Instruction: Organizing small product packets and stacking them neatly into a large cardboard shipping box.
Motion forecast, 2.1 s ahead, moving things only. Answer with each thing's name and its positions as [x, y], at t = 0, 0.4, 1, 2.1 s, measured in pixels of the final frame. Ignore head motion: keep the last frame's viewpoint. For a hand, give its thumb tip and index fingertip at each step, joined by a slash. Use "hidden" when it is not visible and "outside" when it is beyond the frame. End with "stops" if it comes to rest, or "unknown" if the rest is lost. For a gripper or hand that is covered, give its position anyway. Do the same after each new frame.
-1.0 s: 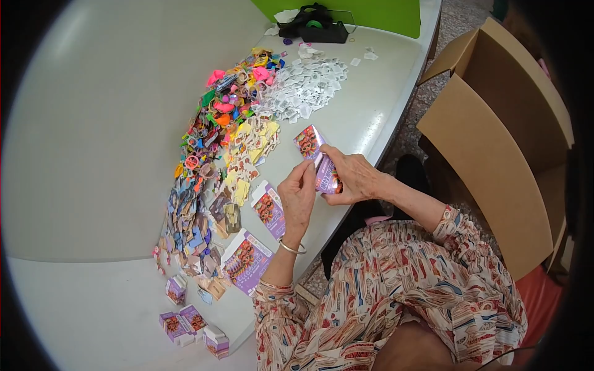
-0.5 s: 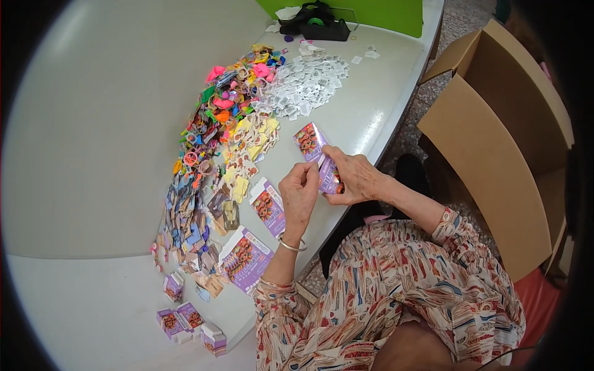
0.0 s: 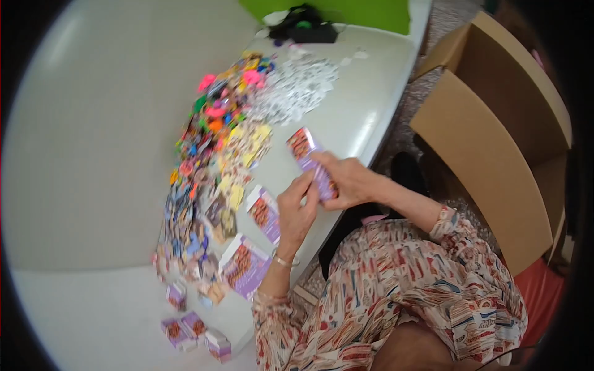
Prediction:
small purple product box: [322, 180] [331, 165] [335, 165] [348, 118]
left hand: [313, 186]/[314, 174] [324, 176]/[320, 164] [328, 168]/[321, 152] [307, 161]/[294, 142]
right hand: [325, 202]/[313, 158] [324, 190]/[318, 149] [325, 187]/[327, 152] [329, 164]/[323, 128]

